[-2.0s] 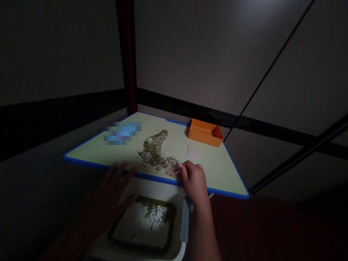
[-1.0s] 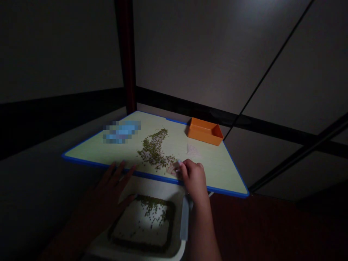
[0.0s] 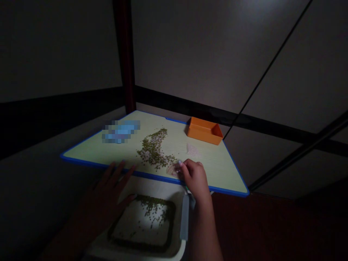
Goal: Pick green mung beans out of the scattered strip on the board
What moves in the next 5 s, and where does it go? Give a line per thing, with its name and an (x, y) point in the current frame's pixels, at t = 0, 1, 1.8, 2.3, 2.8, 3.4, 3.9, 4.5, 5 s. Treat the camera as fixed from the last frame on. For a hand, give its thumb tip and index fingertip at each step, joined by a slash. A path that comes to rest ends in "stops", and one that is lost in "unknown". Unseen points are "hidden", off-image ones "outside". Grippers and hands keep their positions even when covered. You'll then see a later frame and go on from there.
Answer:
clear pink protractor: (175, 170) (179, 170) (187, 172) (183, 174) (181, 173) (179, 172) (179, 173) (180, 170) (176, 172)
right hand: (181, 163)/(181, 173) (186, 164)/(185, 172) (192, 166)/(192, 175) (189, 167)/(190, 175) (188, 166)/(188, 175) (185, 166)/(186, 174) (185, 166)/(186, 174) (186, 164)/(185, 172) (181, 167)/(182, 175)

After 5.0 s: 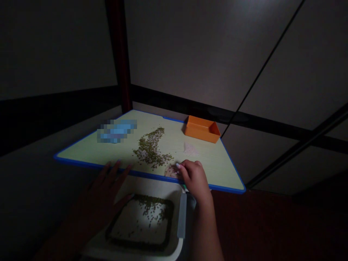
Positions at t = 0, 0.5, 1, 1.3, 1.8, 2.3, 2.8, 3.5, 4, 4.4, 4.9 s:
clear pink protractor: (173, 171) (175, 168) (171, 171) (172, 168) (178, 164) (185, 164) (194, 163) (204, 163) (210, 156) (205, 146) (206, 148)
left hand: (128, 192)/(129, 169) (128, 191)/(129, 169) (129, 191)/(129, 169) (129, 191)/(129, 169) (129, 191)/(129, 168) (130, 191)/(129, 168) (127, 192)/(126, 168) (128, 190)/(122, 164) unknown
right hand: (178, 165)/(179, 173) (181, 162)/(181, 170) (178, 164)/(177, 173) (178, 162)/(178, 171) (184, 159)/(183, 167) (193, 158)/(192, 165) (201, 158)/(198, 165) (212, 160)/(214, 161) (221, 157)/(210, 162) (202, 169)/(201, 148) (199, 178)/(204, 149)

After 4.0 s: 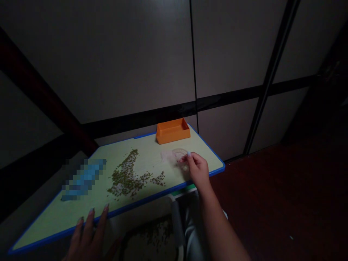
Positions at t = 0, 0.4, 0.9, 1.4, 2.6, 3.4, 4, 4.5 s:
clear pink protractor: (178, 157) (163, 153) (161, 155) (167, 173) (171, 173) (171, 177) stops
right hand: (186, 153)/(182, 161) (168, 175)/(161, 156) (164, 188)/(161, 157) (181, 180)/(173, 177) (179, 171)/(168, 169) (179, 172)/(168, 173) stops

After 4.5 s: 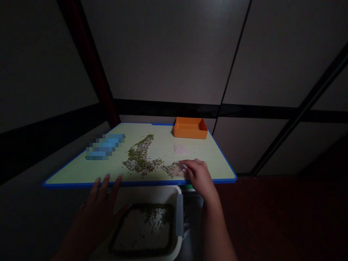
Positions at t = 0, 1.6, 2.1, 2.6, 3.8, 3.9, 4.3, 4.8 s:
clear pink protractor: (180, 169) (174, 170) (173, 169) (179, 168) (179, 170) (178, 170) (177, 173) (176, 173)
right hand: (187, 168)/(178, 164) (183, 170)/(173, 166) (179, 168)/(172, 165) (184, 167)/(177, 163) (184, 168)/(177, 165) stops

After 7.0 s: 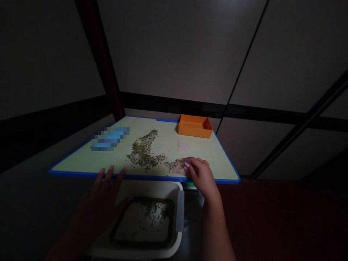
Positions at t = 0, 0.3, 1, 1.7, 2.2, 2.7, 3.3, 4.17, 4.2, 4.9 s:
clear pink protractor: (182, 167) (179, 169) (176, 169) (178, 167) (177, 168) (177, 168) (184, 165) (177, 168) (177, 168) (173, 169)
right hand: (188, 165)/(181, 161) (186, 166)/(179, 163) (184, 166)/(176, 163) (185, 166)/(178, 162) (184, 166)/(177, 162) (184, 166)/(177, 163) (189, 164)/(184, 161) (184, 165)/(177, 162) (184, 165)/(177, 162) (181, 166)/(174, 164)

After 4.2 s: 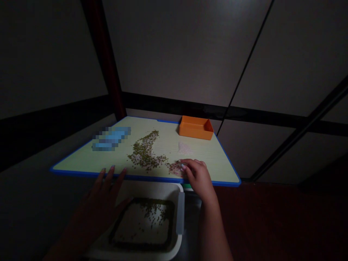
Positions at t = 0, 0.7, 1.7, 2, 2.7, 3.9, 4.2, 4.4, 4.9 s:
clear pink protractor: (178, 169) (174, 171) (184, 166) (179, 168) (178, 173) (177, 169) (174, 172) (176, 170) (173, 171)
right hand: (185, 167)/(178, 163) (182, 168)/(175, 165) (189, 165)/(185, 161) (186, 166)/(179, 163) (186, 170)/(179, 167) (184, 167)/(177, 164) (183, 168)/(177, 165) (185, 168)/(178, 164) (181, 169)/(175, 164)

